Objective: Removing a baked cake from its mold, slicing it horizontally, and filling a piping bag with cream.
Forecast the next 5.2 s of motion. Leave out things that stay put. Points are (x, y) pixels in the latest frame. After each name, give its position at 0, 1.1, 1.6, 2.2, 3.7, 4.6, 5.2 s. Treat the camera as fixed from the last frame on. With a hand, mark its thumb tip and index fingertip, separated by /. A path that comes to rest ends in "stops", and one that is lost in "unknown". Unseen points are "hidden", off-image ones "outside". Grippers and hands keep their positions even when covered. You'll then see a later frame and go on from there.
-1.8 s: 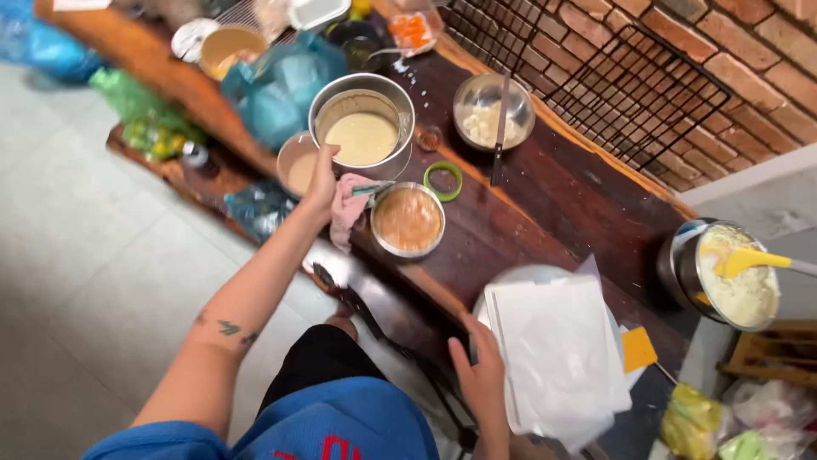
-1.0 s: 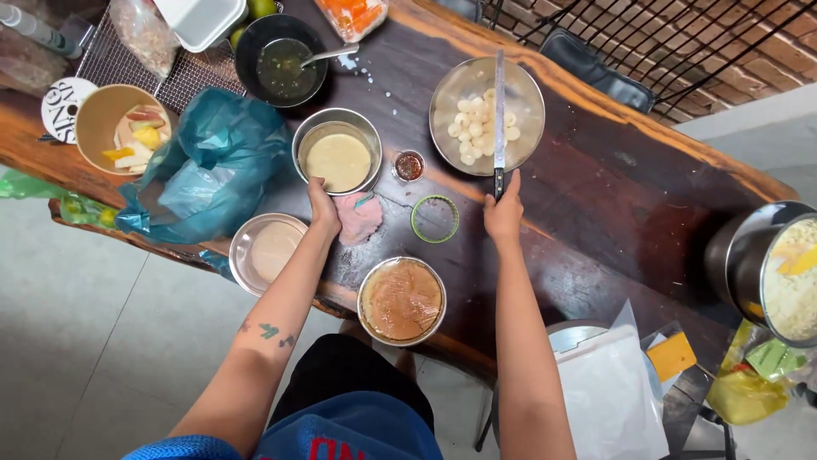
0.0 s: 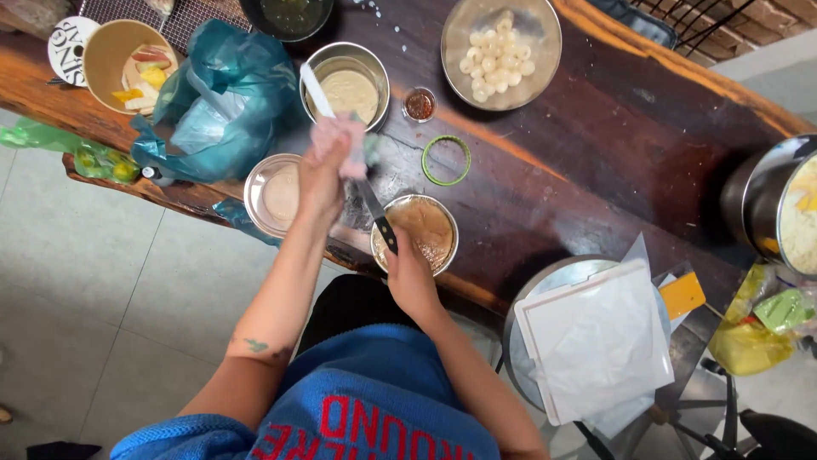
long serrated knife with black handle: (354, 166) (494, 209) (503, 224) (319, 209) (496, 311) (528, 287) (513, 246)
pink cloth: (340, 144) (258, 170) stops
round metal cake mold: (415, 236) (411, 245) (413, 245) (434, 254) (427, 218) (426, 175) (433, 164)
round golden sponge cake: (417, 235) (411, 246) (413, 246) (434, 254) (424, 218) (426, 182) (444, 197)
clear plastic cling wrap: (416, 234) (410, 245) (410, 247) (356, 233) (287, 255) stops
left hand: (349, 138)/(353, 128) (378, 228)/(383, 210) (381, 224)/(387, 210) (373, 236)/(391, 218) (388, 242)/(397, 197) (376, 207)/(366, 114) (405, 204)/(401, 117)
right hand: (390, 252)/(393, 228) (454, 257)/(453, 243) (456, 267)/(462, 255) (308, 218)/(304, 205) (514, 380)/(524, 347) (545, 371)/(561, 336) (520, 289)/(529, 260)

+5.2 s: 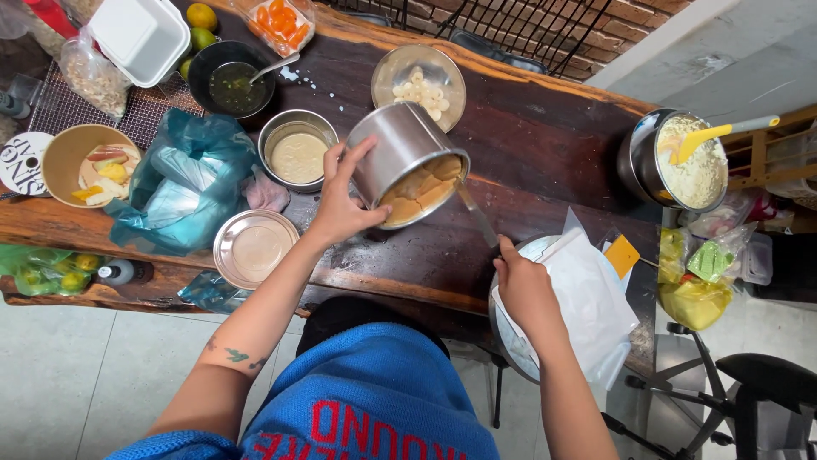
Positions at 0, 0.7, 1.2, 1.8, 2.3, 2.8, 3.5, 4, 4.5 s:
long serrated knife with black handle: (483, 224) (472, 232) (483, 227) (423, 256) (405, 261) (419, 248) (449, 277) (520, 266) (529, 247)
round metal cake mold: (406, 166) (416, 156) (434, 143) (431, 131) (430, 178) (443, 217) (431, 291) (435, 251) (433, 217)
round golden sponge cake: (420, 190) (429, 174) (451, 175) (447, 164) (435, 196) (443, 220) (425, 298) (435, 254) (435, 226)
left hand: (388, 210)/(372, 140) (401, 197)/(373, 135) (414, 190)/(394, 122) (411, 200)/(377, 115) (378, 206)/(386, 144) (401, 222)/(408, 162) (413, 248)/(442, 228) (394, 235)/(426, 194) (388, 231)/(397, 170)
right hand: (499, 260)/(499, 237) (494, 271)/(491, 248) (495, 261)/(496, 238) (450, 283)/(424, 269) (433, 287)/(403, 273) (466, 275)/(469, 214) (447, 283)/(431, 269) (510, 263)/(507, 259) (530, 249)/(537, 244)

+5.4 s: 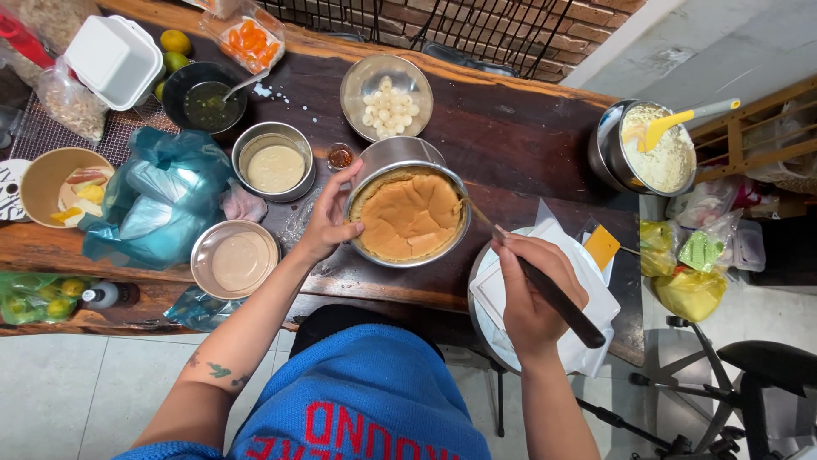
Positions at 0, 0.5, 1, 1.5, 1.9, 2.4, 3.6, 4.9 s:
long serrated knife with black handle: (507, 245) (499, 261) (464, 288) (445, 308) (426, 278) (410, 290) (538, 251) (515, 239)
round metal cake mold: (407, 203) (398, 208) (388, 290) (394, 293) (406, 299) (405, 299) (405, 201) (403, 177)
round golden sponge cake: (408, 216) (400, 217) (387, 295) (391, 298) (402, 306) (400, 307) (408, 203) (410, 182)
left hand: (361, 228)/(358, 163) (352, 222)/(353, 164) (357, 259)/(391, 227) (385, 228)/(410, 233) (416, 223)/(430, 246) (432, 233)/(438, 253) (374, 228)/(353, 172) (377, 219)/(337, 160)
right hand: (504, 248)/(507, 241) (491, 276)/(498, 269) (451, 295)/(454, 284) (440, 327)/(435, 311) (429, 297)/(428, 286) (434, 323)/(415, 313) (587, 253)/(595, 258) (543, 237)/(549, 245)

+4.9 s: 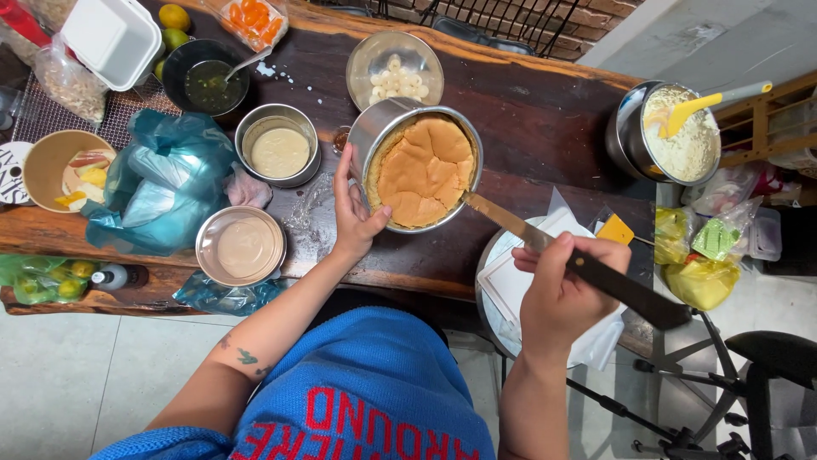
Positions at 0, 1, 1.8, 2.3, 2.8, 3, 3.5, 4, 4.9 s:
long serrated knife with black handle: (534, 236) (519, 250) (600, 319) (627, 162) (597, 187) (603, 300) (576, 329) (568, 337) (613, 347)
round metal cake mold: (415, 166) (419, 168) (415, 192) (420, 205) (529, 216) (549, 264) (551, 284) (548, 285) (583, 289)
round golden sponge cake: (423, 171) (423, 168) (417, 192) (423, 206) hidden hidden hidden hidden hidden
clear plastic piping bag: (555, 243) (555, 243) (551, 272) (577, 161) (470, 113) stops
left hand: (388, 209)/(347, 146) (383, 207)/(352, 146) (388, 219)/(365, 168) (401, 237)/(365, 186) (494, 268)/(505, 198) (511, 296)/(565, 273) (507, 312)/(543, 328) (528, 328)/(530, 243) (552, 336)/(558, 240)
right hand: (564, 235)/(570, 244) (556, 236)/(555, 253) (572, 320)/(611, 320) (601, 173)/(614, 169) (587, 188)/(570, 198) (608, 267)/(582, 267) (596, 300)/(572, 310) (585, 300)/(566, 306) (627, 307)/(606, 316)

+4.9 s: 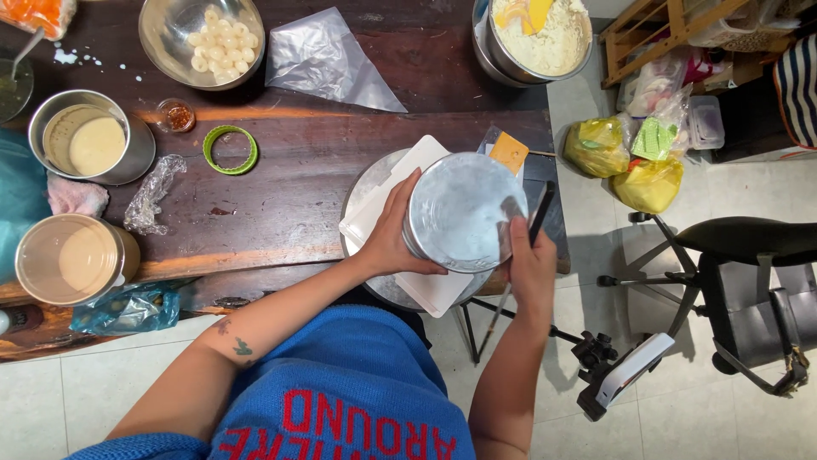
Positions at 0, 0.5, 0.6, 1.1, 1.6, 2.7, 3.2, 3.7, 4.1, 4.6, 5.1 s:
long serrated knife with black handle: (517, 266) (550, 143) (521, 124) (378, 147) (296, 202) (295, 202) (293, 201) (293, 201) (291, 200) (309, 189) (440, 242)
round metal cake mold: (465, 213) (406, 89) (394, 92) (282, 183) (252, 233) (253, 230) (252, 229) (255, 230) (254, 231) (260, 222) (260, 222)
broken piece of sponge cake: hidden hidden hidden (296, 184) (296, 184) (277, 224) (287, 224) (280, 225) (280, 227) (265, 212) (383, 191)
left hand: (442, 274)/(417, 169) (321, 109)/(310, 51) (307, 138)/(303, 63) (260, 215)/(248, 175) (260, 266)/(231, 248) (303, 238)/(302, 218) (303, 231)/(303, 221) (307, 243)/(300, 230) (306, 245)/(292, 233) (284, 230)/(285, 217) (402, 213)/(407, 181)
right hand: (519, 218)/(506, 235) (514, 154)/(512, 108) (490, 139)/(484, 96) (346, 146)/(347, 144) (296, 217)/(305, 211) (300, 215)/(301, 203) (298, 215)/(299, 204) (298, 214)/(301, 203) (296, 213)/(300, 204) (299, 204)/(318, 203) (420, 205)/(419, 198)

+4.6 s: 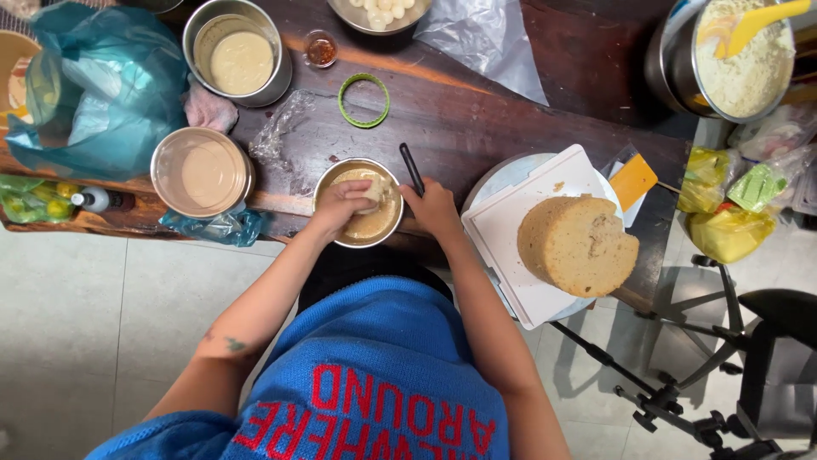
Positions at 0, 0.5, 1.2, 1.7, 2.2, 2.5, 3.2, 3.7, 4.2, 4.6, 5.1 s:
long serrated knife with black handle: (414, 172) (564, 287) (662, 214) (650, 210) (644, 200) (660, 206) (565, 388) (557, 362) (563, 304) (559, 291) (561, 287)
round golden sponge cake: (577, 245) (577, 245) (577, 245) (577, 245) (577, 245) (577, 245) (577, 245) (577, 245) (577, 245) (591, 219) (593, 221)
broken piece of sponge cake: (378, 192) (581, 247) (657, 232) (656, 227) (648, 220) stops
left hand: (374, 206)/(374, 190) (548, 253)/(571, 225) (600, 232)/(611, 208) (612, 231)/(621, 209) (612, 244)/(620, 234) (613, 252)/(636, 219) (558, 272)/(626, 238) (556, 190)/(567, 142) (552, 263)/(616, 229) (559, 265)/(609, 223) (572, 266)/(618, 223)
right hand: (401, 187)/(416, 189) (557, 243)/(555, 234) (632, 223)/(633, 205) (620, 222)/(623, 220) (617, 211)/(621, 207) (637, 209)/(634, 209) (557, 389)/(565, 374) (506, 385)/(529, 369) (537, 329)/(538, 316) (537, 316)/(531, 302) (539, 312)/(534, 296)

